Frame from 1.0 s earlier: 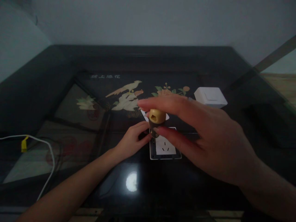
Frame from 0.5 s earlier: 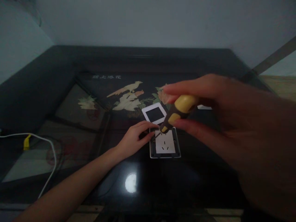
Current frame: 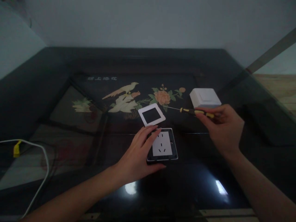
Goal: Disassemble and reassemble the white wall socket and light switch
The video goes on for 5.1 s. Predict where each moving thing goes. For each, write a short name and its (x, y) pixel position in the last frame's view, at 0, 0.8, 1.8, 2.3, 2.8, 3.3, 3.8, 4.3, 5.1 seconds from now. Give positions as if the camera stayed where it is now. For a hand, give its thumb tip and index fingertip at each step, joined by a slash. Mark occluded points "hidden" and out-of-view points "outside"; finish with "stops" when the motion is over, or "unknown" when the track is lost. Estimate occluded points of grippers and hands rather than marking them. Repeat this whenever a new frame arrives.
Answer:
yellow and black screwdriver: (191, 112) (181, 117) stops
white and dark grey socket module: (162, 144) (162, 145) (163, 144) (163, 143) (163, 146) (162, 148) (163, 146) (163, 149) (171, 178)
left hand: (161, 164)/(162, 130) (158, 161)/(163, 131) (159, 155)/(163, 131) (161, 160)/(162, 129) (164, 173)/(160, 127) (161, 168)/(159, 130) (162, 170)/(160, 130) (163, 172)/(161, 131) (167, 216)/(181, 154)
right hand: (196, 112)/(207, 112) (184, 121)/(181, 115) (174, 145)/(160, 142) (174, 148)/(163, 143) (174, 149)/(163, 144) (171, 146)/(166, 135) (171, 152)/(169, 130) (170, 150)/(172, 149) (175, 155)/(175, 165)

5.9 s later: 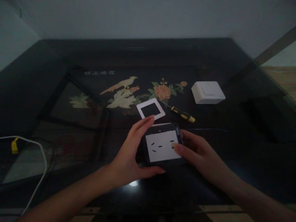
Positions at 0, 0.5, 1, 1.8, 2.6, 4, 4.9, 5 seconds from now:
white and dark grey socket module: (163, 146) (161, 151) (167, 170) (167, 167) (168, 166) (90, 108) (99, 107) (96, 106)
left hand: (165, 177)/(155, 121) (162, 178)/(157, 127) (162, 208)/(168, 143) (165, 204)/(172, 146) (167, 199)/(172, 141) (101, 110)/(88, 98) (104, 111)/(105, 106) (100, 109)/(104, 106)
right hand: (169, 145)/(174, 148) (174, 147)/(167, 150) (184, 144)/(163, 155) (170, 150)/(161, 146) (165, 157)/(167, 154) (174, 131)/(170, 128) (177, 127)/(172, 127) (177, 128)/(172, 127)

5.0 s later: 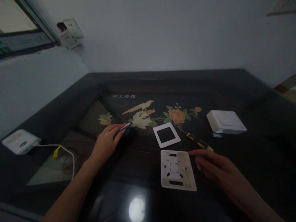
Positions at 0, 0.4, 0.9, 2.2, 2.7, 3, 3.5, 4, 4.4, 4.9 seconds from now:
white and dark grey socket module: (124, 128) (121, 131) (123, 132) (118, 124) stops
white socket back box: (178, 170) (178, 170) (176, 169) (114, 146) stops
white square socket cover frame: (166, 135) (166, 135) (166, 135) (165, 135) (141, 122) (134, 117) (137, 117) stops
left hand: (124, 129)/(125, 126) (114, 124)/(116, 119) (125, 134)/(123, 122) (122, 129)/(120, 118) (123, 131)/(121, 118) (123, 132)/(121, 118) (122, 132)/(117, 118) (121, 131)/(121, 121) (127, 137)/(131, 128) (141, 157)/(152, 155)
right hand: (194, 157)/(188, 155) (194, 157)/(194, 160) (185, 167)/(192, 180) (158, 133)/(159, 128) (135, 125)/(137, 120) (128, 123)/(130, 118) (124, 134)/(126, 127) (194, 118)/(194, 113) (221, 131)/(225, 106) (216, 128)/(223, 106)

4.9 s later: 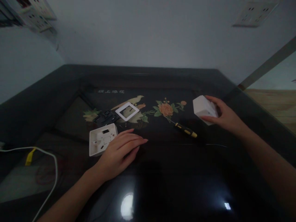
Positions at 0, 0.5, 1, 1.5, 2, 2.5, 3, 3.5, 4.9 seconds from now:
white light switch with box: (205, 110) (174, 145) (169, 148) (162, 150) (161, 152) (163, 149) stops
left hand: (136, 146)/(147, 142) (179, 158)/(161, 124) (169, 151)/(158, 127) (163, 147)/(158, 129) (164, 151)/(159, 132) (171, 154)/(161, 135) (172, 159)/(162, 137) (170, 160)/(163, 139) (169, 164)/(164, 144)
right hand: (199, 116)/(203, 98) (173, 144)/(165, 123) (170, 152)/(165, 128) (165, 161)/(164, 131) (166, 158)/(163, 131) (171, 157)/(166, 136) (168, 160)/(164, 137) (173, 159)/(162, 138) (175, 161)/(165, 138)

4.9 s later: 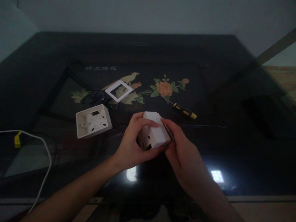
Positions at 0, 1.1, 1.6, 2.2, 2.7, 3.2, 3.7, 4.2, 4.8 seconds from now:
white light switch with box: (155, 131) (158, 133) (163, 142) (165, 142) (168, 134) (157, 130) (154, 128) stops
left hand: (162, 146)/(157, 126) (157, 140)/(150, 108) (165, 148)/(173, 121) (162, 140)/(165, 117) (165, 153)/(141, 104) (156, 132)/(135, 102) (161, 136)/(142, 105) (163, 139)/(145, 106) (166, 144)/(149, 105)
right hand: (168, 143)/(158, 120) (163, 146)/(162, 120) (170, 137)/(166, 119) (168, 136)/(165, 122) (176, 136)/(178, 124) (159, 147)/(162, 119) (159, 147)/(157, 119) (157, 148)/(157, 120) (164, 149)/(157, 120)

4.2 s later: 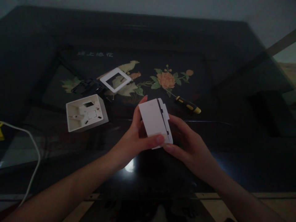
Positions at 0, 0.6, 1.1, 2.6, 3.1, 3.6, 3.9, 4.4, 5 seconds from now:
white light switch with box: (156, 123) (157, 123) (162, 126) (140, 117) (130, 111) (141, 118) (147, 122) (148, 123) (167, 135)
white square switch cover frame: hidden hidden hidden (188, 104) (172, 117) (168, 110) stops
left hand: (168, 136)/(146, 99) (170, 142)/(151, 97) (174, 147)/(157, 104) (152, 125)/(133, 99) (140, 115)/(129, 95) (153, 123)/(132, 96) (158, 133)/(138, 99) (162, 140)/(139, 99) (167, 160)/(174, 115)
right hand: (159, 146)/(160, 114) (166, 147)/(159, 115) (170, 151)/(165, 115) (188, 121)/(186, 101) (179, 118)/(177, 104) (190, 129)/(178, 130) (194, 137)/(189, 145) (176, 133)/(170, 126) (175, 132)/(172, 117)

